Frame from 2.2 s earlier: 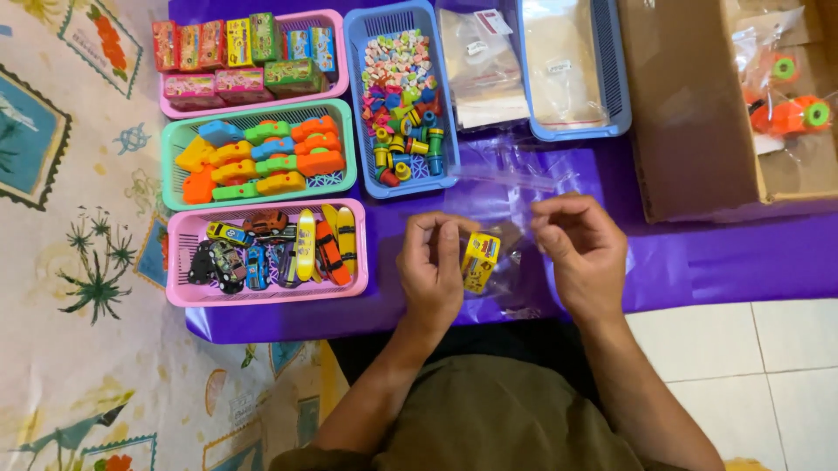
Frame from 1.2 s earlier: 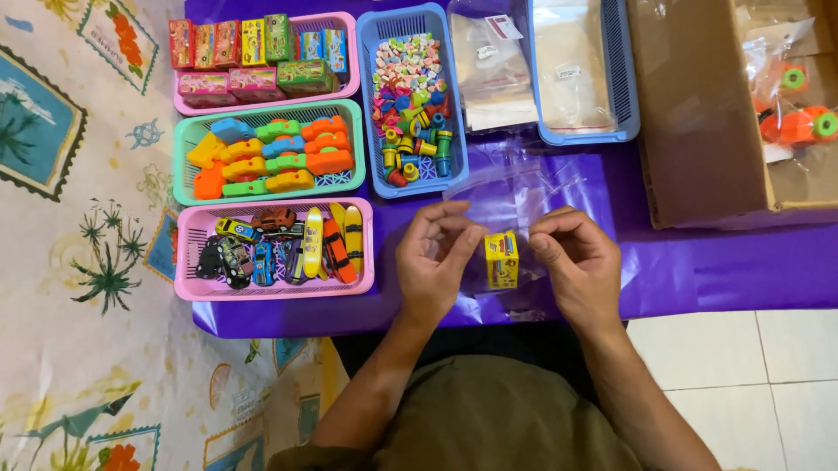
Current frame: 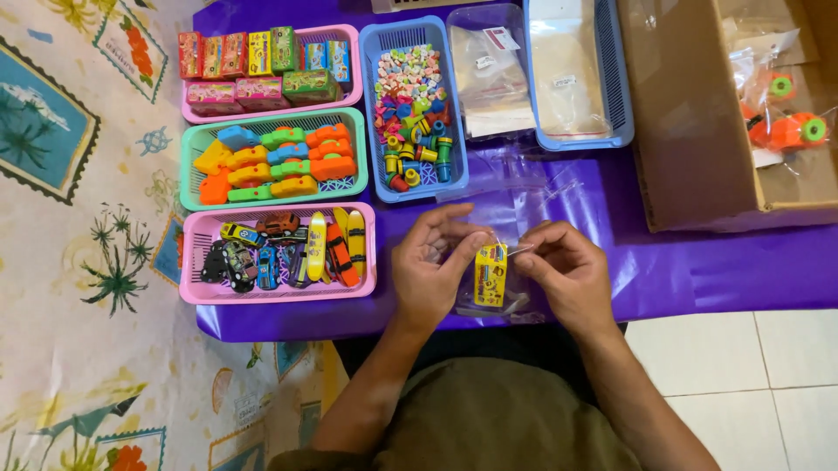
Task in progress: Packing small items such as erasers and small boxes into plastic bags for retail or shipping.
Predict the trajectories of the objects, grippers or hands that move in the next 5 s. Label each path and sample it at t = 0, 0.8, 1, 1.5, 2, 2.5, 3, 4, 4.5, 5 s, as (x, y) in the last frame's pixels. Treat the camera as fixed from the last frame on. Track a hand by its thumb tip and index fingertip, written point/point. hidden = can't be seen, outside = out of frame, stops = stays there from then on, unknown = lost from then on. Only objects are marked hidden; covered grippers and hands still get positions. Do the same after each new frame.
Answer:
small yellow box: (491, 275) (493, 268) (493, 268) (496, 278) (495, 284) (492, 299) (487, 308) (499, 310) stops
clear plastic bag with white header: (498, 272) (496, 266) (496, 266) (498, 270) (495, 275) (492, 285) (491, 296) stops
left hand: (484, 236)/(469, 204) (485, 246)/(481, 226) (485, 247)/(481, 229) (492, 251)/(489, 233) (465, 236)/(467, 234) (464, 230)/(464, 229) (491, 241)/(490, 233) (483, 246)/(479, 246) (481, 252)/(485, 247) (471, 258)/(492, 254)
right hand: (523, 255)/(530, 246) (524, 248)/(530, 236) (522, 251)/(528, 231) (500, 269)/(505, 246) (498, 272)/(501, 246) (495, 282)/(500, 254) (527, 260)/(517, 257) (543, 248)/(543, 250) (530, 261)/(548, 243) (515, 258)/(510, 252)

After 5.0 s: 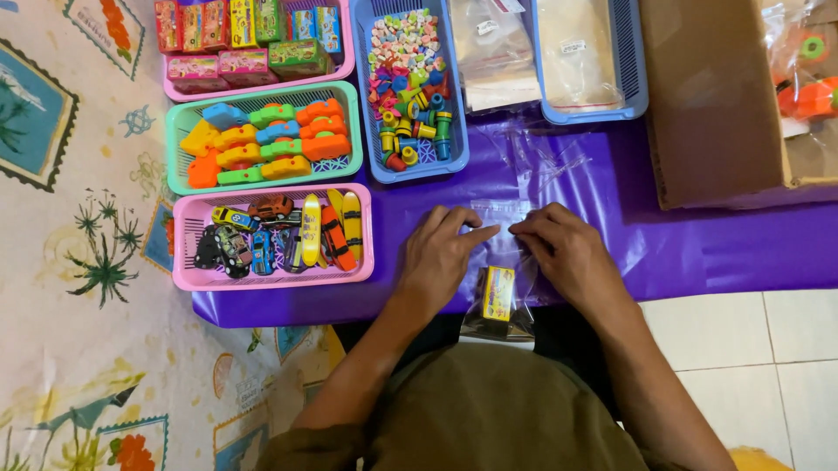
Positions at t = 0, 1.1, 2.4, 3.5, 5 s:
left hand: (471, 238)/(494, 234) (467, 265)/(485, 235) (465, 263)/(485, 235) (450, 271)/(485, 222) (458, 250)/(481, 220)
right hand: (518, 237)/(513, 231) (469, 206)/(475, 212) (470, 213)/(477, 206) (613, 133)/(613, 136) (510, 212)/(509, 186)

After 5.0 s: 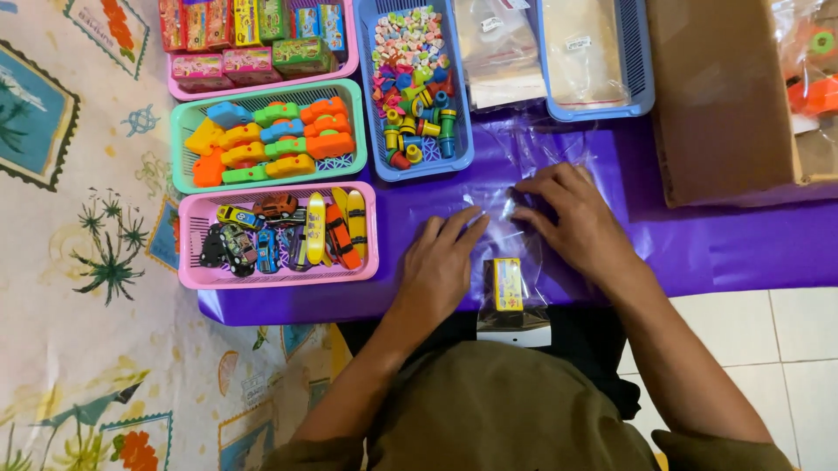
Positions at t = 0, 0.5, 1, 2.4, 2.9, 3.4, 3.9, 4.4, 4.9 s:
left hand: (463, 249)/(487, 220) (478, 226)/(478, 213) (480, 223)/(464, 183) (475, 221)/(478, 207) (475, 220)/(478, 210) (474, 222)/(479, 213) (468, 227)/(478, 214) (462, 231)/(477, 216) (460, 239)/(473, 222)
right hand: (517, 211)/(516, 185) (502, 212)/(502, 175) (504, 217)/(504, 191) (505, 217)/(500, 208) (505, 217)/(501, 208) (510, 221)/(502, 210) (516, 221)/(502, 213) (525, 225)/(500, 213) (528, 230)/(501, 212)

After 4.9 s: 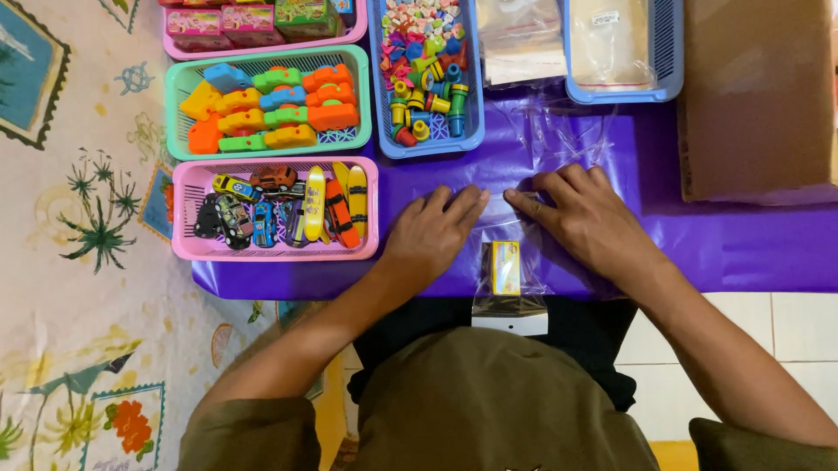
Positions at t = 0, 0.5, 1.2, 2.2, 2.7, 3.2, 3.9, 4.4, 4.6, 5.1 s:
small yellow box: (504, 268) (502, 269) (503, 265) (503, 257) (498, 254) (493, 252) (489, 250) (488, 249) (488, 245) (498, 257)
clear plastic bag with white header: (507, 262) (505, 262) (507, 260) (506, 257) (502, 251) (497, 250) (493, 247) (492, 245) (491, 243) (502, 246)
left hand: (464, 221)/(480, 203) (460, 229)/(480, 200) (458, 237)/(486, 193) (451, 240)/(479, 207) (457, 229)/(490, 195) (452, 234)/(483, 202) (450, 220)/(477, 196) (444, 206)/(473, 180) (470, 200)/(475, 172) (500, 202)/(493, 167)
right hand: (537, 215)/(510, 195) (545, 227)/(518, 199) (556, 212)/(521, 192) (571, 214)/(530, 201) (558, 201)/(519, 186) (569, 204)/(525, 193) (531, 199)/(498, 192) (547, 186)/(527, 172) (508, 194)/(508, 167) (509, 202)/(517, 167)

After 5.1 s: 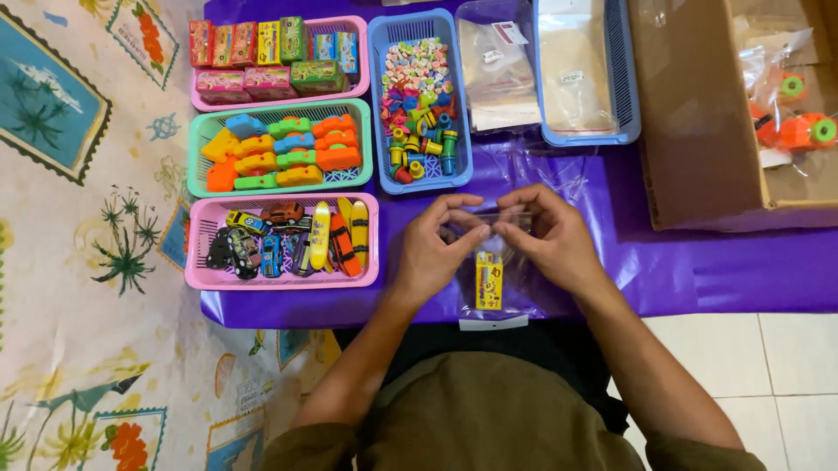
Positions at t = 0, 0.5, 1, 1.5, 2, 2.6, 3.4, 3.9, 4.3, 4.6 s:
small yellow box: (488, 281) (484, 284) (484, 287) (486, 291) (487, 291) (488, 296) (484, 299) (489, 291) (490, 287) (492, 299)
left hand: (488, 231)/(481, 200) (482, 232)/(466, 188) (481, 236)/(462, 186) (475, 238)/(461, 193) (476, 243)/(459, 194) (500, 254)/(479, 191) (496, 250)/(471, 189) (515, 244)/(515, 184) (491, 239)/(493, 209) (516, 259)/(506, 242)
right hand: (496, 231)/(501, 200) (517, 234)/(522, 204) (529, 238)/(535, 199) (535, 241)/(536, 206) (533, 243)/(542, 210) (524, 245)/(542, 236) (527, 251)/(524, 249) (524, 247)/(531, 216) (521, 244)/(529, 215) (523, 240)/(522, 238)

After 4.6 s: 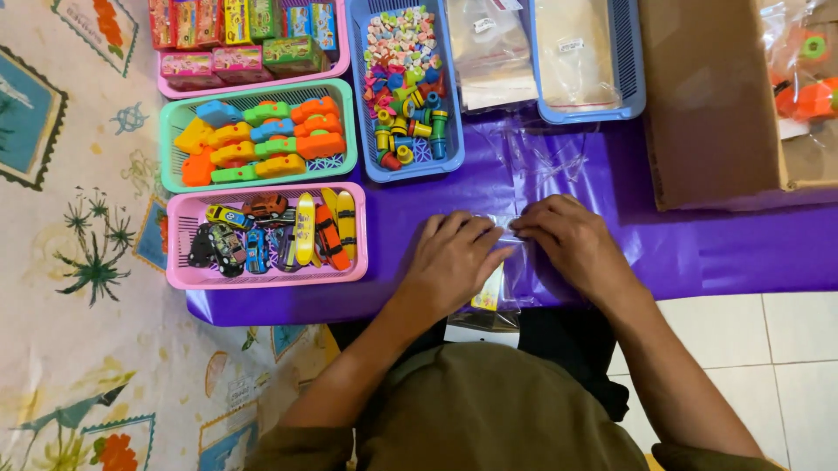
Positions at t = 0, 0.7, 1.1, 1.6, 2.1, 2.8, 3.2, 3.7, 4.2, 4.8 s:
left hand: (511, 251)/(501, 233) (500, 266)/(502, 240) (499, 272)/(505, 252) (498, 273)/(505, 251) (495, 275)/(506, 252) stops
right hand: (519, 230)/(517, 229) (520, 242)/(521, 235) (519, 247)/(522, 244) (517, 245)/(519, 242) (518, 237)/(520, 235) (513, 232)/(524, 231) (515, 230)/(520, 225) (519, 242)/(521, 234) (523, 245)/(522, 238) (522, 250)/(522, 240)

